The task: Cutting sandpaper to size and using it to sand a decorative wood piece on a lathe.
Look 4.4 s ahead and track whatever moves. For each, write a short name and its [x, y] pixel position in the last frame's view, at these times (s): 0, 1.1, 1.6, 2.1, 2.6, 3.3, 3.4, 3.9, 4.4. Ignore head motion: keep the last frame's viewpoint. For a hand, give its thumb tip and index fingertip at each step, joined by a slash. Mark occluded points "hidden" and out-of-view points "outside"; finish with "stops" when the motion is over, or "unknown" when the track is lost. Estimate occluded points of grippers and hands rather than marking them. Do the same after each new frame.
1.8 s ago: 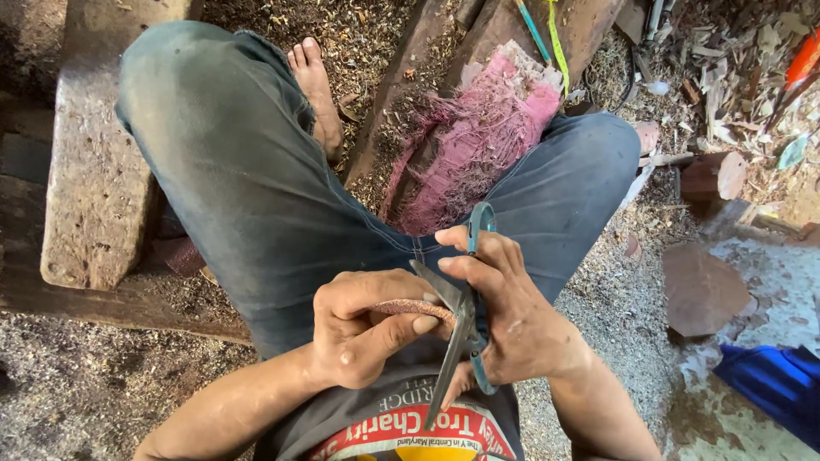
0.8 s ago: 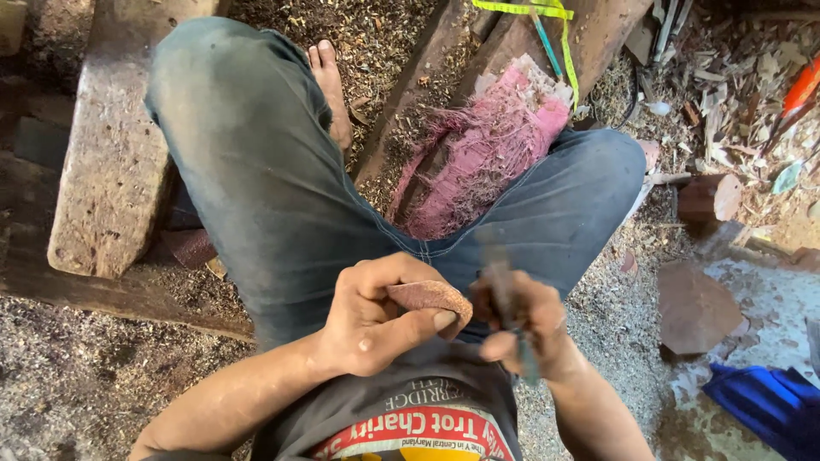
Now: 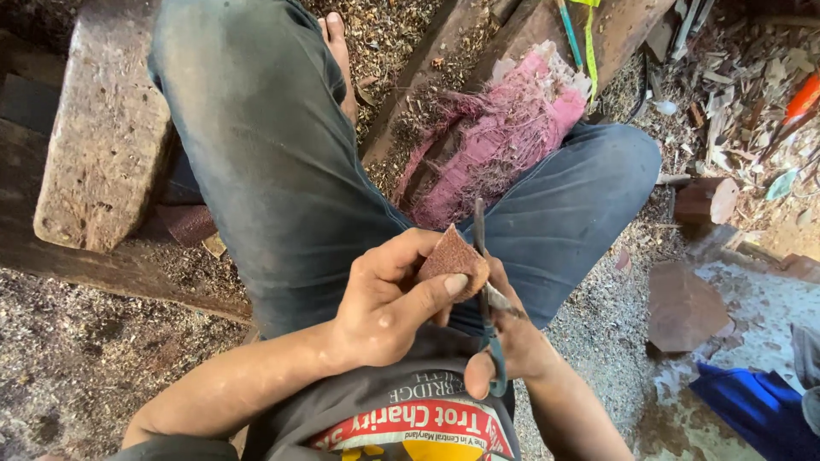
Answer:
teal-handled scissors: [486, 295] [490, 297] [491, 315] [490, 317] [498, 321] [496, 316] [495, 313] [500, 309] [489, 314]
reddish-brown sandpaper piece: [454, 261] [455, 269] [454, 302] [443, 297] [459, 306] stops
left hand: [456, 282]/[467, 258] [454, 288]/[465, 266] [453, 310]/[467, 296] [444, 310]/[451, 296] [459, 319]/[471, 300] [461, 316]/[468, 306] [462, 316]/[467, 307] [458, 307]/[462, 300] [455, 307]/[465, 287]
right hand: [480, 392]/[457, 255] [472, 368]/[495, 267] [451, 396]/[489, 273] [456, 377]/[491, 286] [466, 388]/[500, 276] [466, 379]/[495, 264] [465, 378]/[492, 267] [470, 389]/[495, 261] [472, 405]/[486, 279]

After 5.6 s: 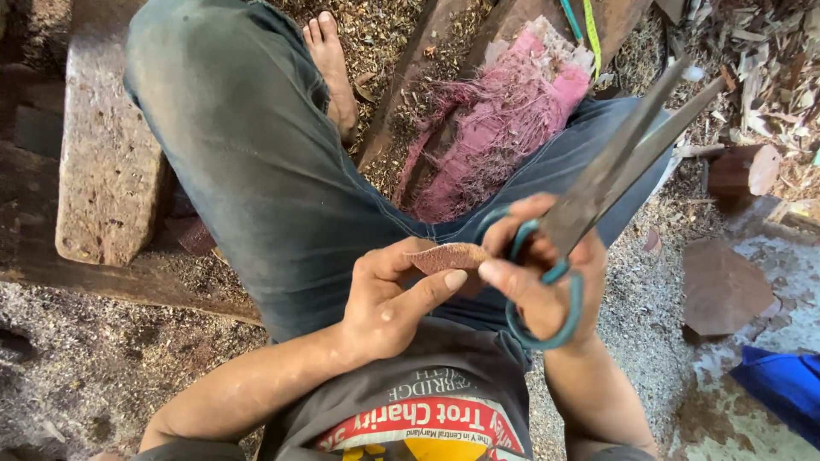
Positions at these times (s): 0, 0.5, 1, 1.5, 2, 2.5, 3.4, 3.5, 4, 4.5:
teal-handled scissors: [579, 209] [589, 194] [579, 197] [573, 210] [602, 235] [578, 226] [543, 45] [519, 58] [488, 68] [488, 68]
reddish-brown sandpaper piece: [448, 259] [445, 242] [454, 244] [470, 249] [468, 260] [452, 250] [403, 225] [389, 228] [272, 233] outside
left hand: [455, 277]/[467, 262] [442, 261]/[455, 244] [436, 257]/[452, 248] [454, 272]/[428, 260] [456, 284]/[444, 254] [432, 257]/[429, 261] [382, 231]/[388, 239] [376, 249]/[382, 240] [293, 247]/[295, 252] outside
right hand: [488, 269]/[519, 211] [515, 259]/[537, 191] [500, 258]/[529, 194] [488, 256]/[522, 194] [493, 262]/[544, 219] [476, 264]/[531, 216] [526, 81]/[557, 56] [522, 91]/[552, 53] [244, 281]/[246, 254] outside

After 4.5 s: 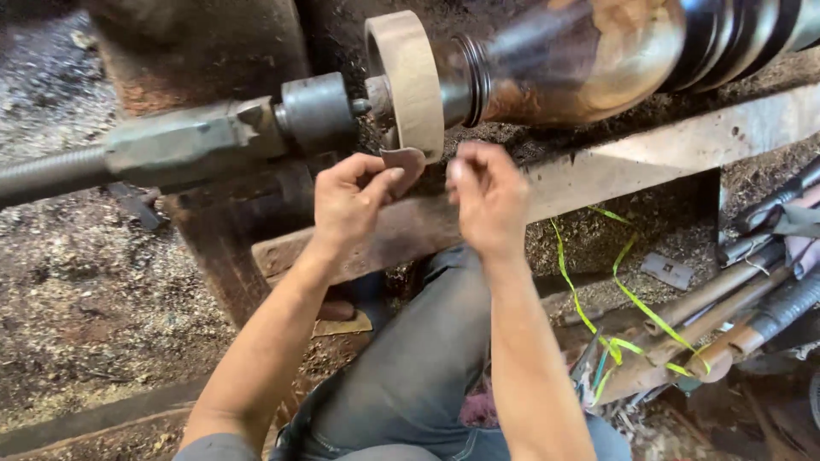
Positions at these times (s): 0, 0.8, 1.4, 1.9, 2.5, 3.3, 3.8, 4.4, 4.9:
reddish-brown sandpaper piece: [402, 168] [394, 115] [397, 109] [405, 103] [396, 93] hidden hidden [409, 87] [395, 132]
teal pencil: [600, 369] [600, 369] [600, 369] [600, 369] [600, 369] [600, 369] [600, 369] [632, 385] [547, 190]
dark turned wooden vase with pale rim: [589, 54] [564, 57] [569, 76] stops
left hand: [398, 171]/[393, 171] [384, 115]/[377, 114] [386, 112]/[374, 111] [403, 124]/[382, 65] [394, 121]/[375, 62] unknown
right hand: [456, 165]/[457, 150] outside [410, 126]/[424, 103] [427, 111]/[435, 108] [413, 100]/[423, 96] [684, 317]/[682, 308] [629, 385]/[633, 380] [662, 389]/[667, 380] [599, 157]/[587, 158]

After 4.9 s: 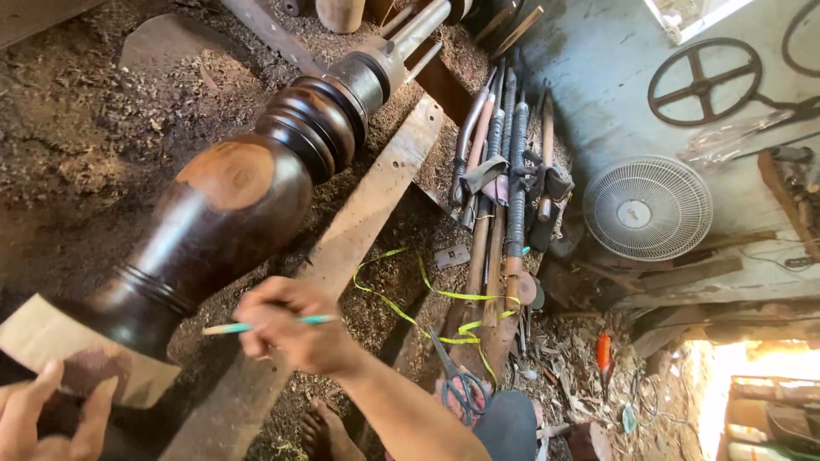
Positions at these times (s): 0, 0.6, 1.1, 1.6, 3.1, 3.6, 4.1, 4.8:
reddish-brown sandpaper piece: [94, 371] [63, 384] [18, 401] [30, 399] [40, 392] [49, 397] [41, 384] [44, 375]
teal pencil: [269, 325] [190, 348] [10, 368] [46, 359] outside outside [71, 346] [107, 351]
left hand: [103, 388]/[82, 378] [133, 365]/[75, 345] [67, 414]/outside [81, 409]/[20, 410] [75, 407]/[19, 410] [78, 404]/[17, 409] [75, 401]/[14, 405] [77, 392]/[17, 400]
right hand: [258, 312]/[247, 325] [154, 345]/[124, 331] outside outside/[19, 374] outside outside [29, 373]/[34, 356] [70, 363]/[76, 353]

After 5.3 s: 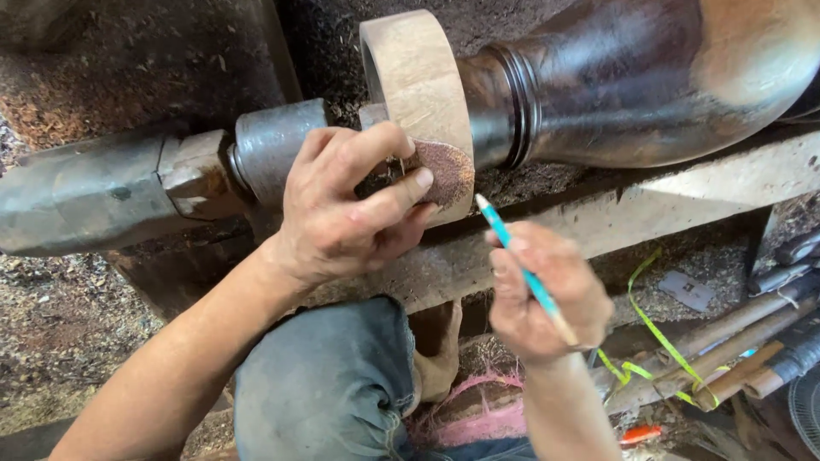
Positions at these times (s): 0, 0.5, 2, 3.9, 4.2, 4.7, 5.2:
reddish-brown sandpaper piece: [442, 173] [446, 169] [450, 178] [150, 131] [244, 183] [436, 76] [453, 82]
teal pencil: [525, 270] [510, 268] [465, 291] hidden [710, 170] outside [586, 54]
dark turned wooden vase with pale rim: [673, 77] [673, 77] [673, 77] [673, 77] [673, 77] [734, 126] [709, 112]
left hand: [428, 204]/[427, 179] [431, 204]/[431, 177] [435, 207]/[436, 180] [112, 120]/[117, 99] [204, 158]/[222, 134] [446, 98]/outside [448, 124]/[472, 43]
right hand: [503, 260]/[527, 250] [488, 248]/[513, 248] [441, 271]/[460, 268] unknown

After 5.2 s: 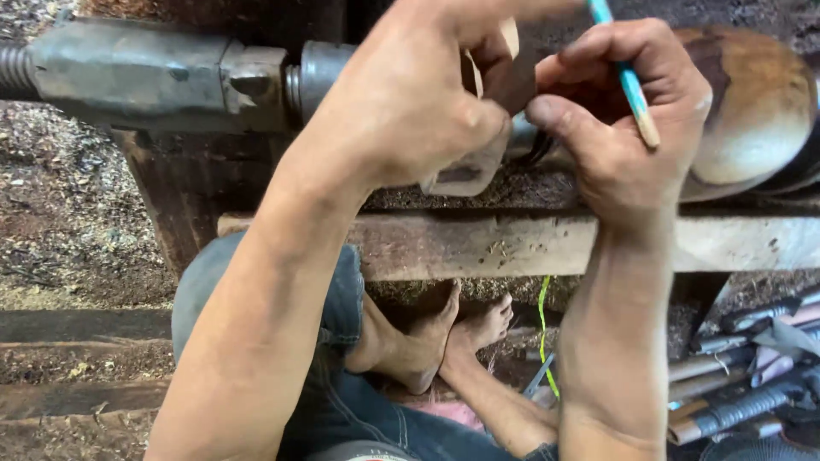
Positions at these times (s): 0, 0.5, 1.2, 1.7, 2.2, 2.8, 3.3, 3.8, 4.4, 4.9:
reddish-brown sandpaper piece: [510, 79] [523, 94] [527, 103] [532, 113] [509, 139] [539, 153] [537, 156] [523, 151] [524, 153] [527, 166]
teal pencil: [624, 70] [632, 96] [638, 114] [642, 124] [604, 166] [623, 196] [623, 202] [621, 211] [626, 207] [668, 204]
left hand: [501, 113]/[535, 47] [511, 87]/[494, 71] [517, 80]/[504, 63] [515, 93]/[508, 81] [515, 161]/[466, 118] [538, 167]/[502, 124] [547, 167]/[507, 127] [528, 159]/[486, 138] [526, 158]/[491, 135] [538, 176]/[489, 131]
right hand: [551, 95]/[581, 57] [542, 106]/[593, 98] [540, 103]/[605, 137] [548, 118]/[609, 148] [529, 163]/[575, 189] [554, 177]/[585, 204] [561, 178]/[586, 213] [538, 199]/[598, 215] [538, 190]/[594, 224] [625, 193]/[651, 191]

